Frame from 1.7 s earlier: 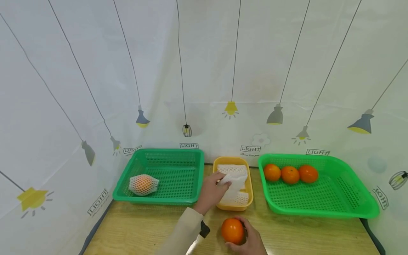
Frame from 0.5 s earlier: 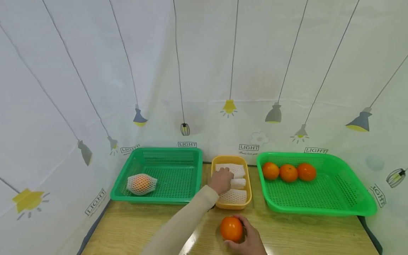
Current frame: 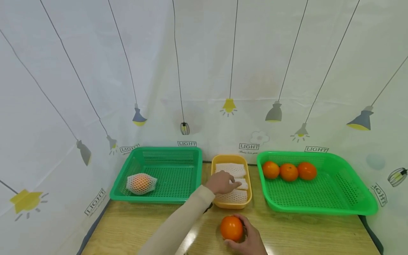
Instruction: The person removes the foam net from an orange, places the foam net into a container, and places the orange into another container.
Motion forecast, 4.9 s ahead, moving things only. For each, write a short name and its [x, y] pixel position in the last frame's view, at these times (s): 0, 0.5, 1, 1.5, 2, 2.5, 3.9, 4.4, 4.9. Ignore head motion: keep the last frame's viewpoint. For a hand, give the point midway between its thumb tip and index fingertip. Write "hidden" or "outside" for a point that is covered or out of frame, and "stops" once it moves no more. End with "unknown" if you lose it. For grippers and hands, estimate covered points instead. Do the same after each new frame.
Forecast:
orange: [232, 229] [233, 229] [246, 223] [268, 207] [279, 192] [287, 182] [275, 187] stops
white foam net: [239, 183] [238, 184] [229, 183] stops
left hand: [236, 181] [238, 177] [242, 182] [259, 197] [274, 200] stops
right hand: [228, 221] [229, 220] [243, 213] [263, 199] [274, 185] [283, 176] [273, 182] [271, 179] [273, 176]

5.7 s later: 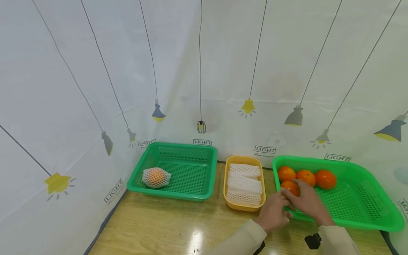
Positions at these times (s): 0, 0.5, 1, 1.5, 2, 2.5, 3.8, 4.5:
orange: [156, 178] [156, 178] [156, 178] [156, 178] [156, 178] [156, 178] [158, 179] [163, 176]
white foam net: [156, 178] [156, 178] [156, 178] [156, 178] [156, 178] [156, 178] [162, 179] [166, 177]
left hand: [288, 208] [285, 204] [268, 188] [236, 176] [209, 167] [188, 158] [168, 176] [170, 172]
right hand: [283, 181] [280, 183] [273, 186] [255, 194] [234, 199] [213, 199] [204, 194] [204, 194]

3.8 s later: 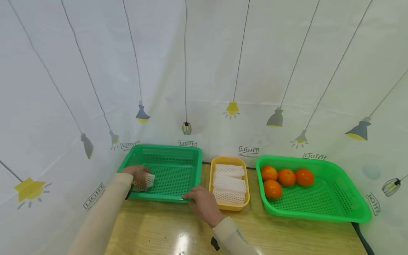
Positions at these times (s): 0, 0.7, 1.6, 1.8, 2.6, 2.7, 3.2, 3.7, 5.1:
orange: [143, 181] [148, 178] [161, 172] [164, 171] [183, 166] [186, 167] [195, 174] [198, 186] [221, 226]
white foam net: [146, 181] [150, 179] [163, 173] [166, 172] [185, 166] [188, 168] [196, 175] [200, 186] [221, 227]
left hand: [153, 178] [155, 175] [169, 168] [172, 166] [190, 162] [192, 162] [198, 169] [201, 178] [220, 218]
right hand: [189, 195] [190, 195] [189, 195] [189, 195] [188, 195] [188, 195] [194, 195] [210, 204] [223, 215]

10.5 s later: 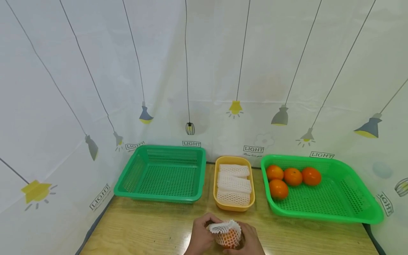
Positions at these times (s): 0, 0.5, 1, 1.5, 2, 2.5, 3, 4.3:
white foam net: [227, 233] [227, 232] [223, 220] [223, 199] [231, 181] [240, 178] [239, 186] [238, 181]
left hand: [224, 220] [222, 220] [221, 206] [220, 189] [228, 174] [233, 172] [234, 177] [233, 172]

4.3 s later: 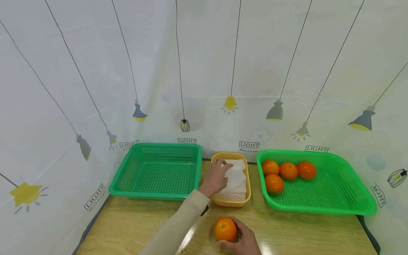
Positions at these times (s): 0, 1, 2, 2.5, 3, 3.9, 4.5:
orange: [225, 230] [225, 230] [266, 192] [283, 176] [293, 172] [294, 186] [293, 186]
white foam net: [234, 177] [235, 174] [227, 172] stops
left hand: [229, 168] [231, 178] [251, 186] [270, 195] [273, 201] stops
right hand: [222, 222] [223, 222] [262, 186] [278, 170] [290, 168] [290, 184] [288, 185]

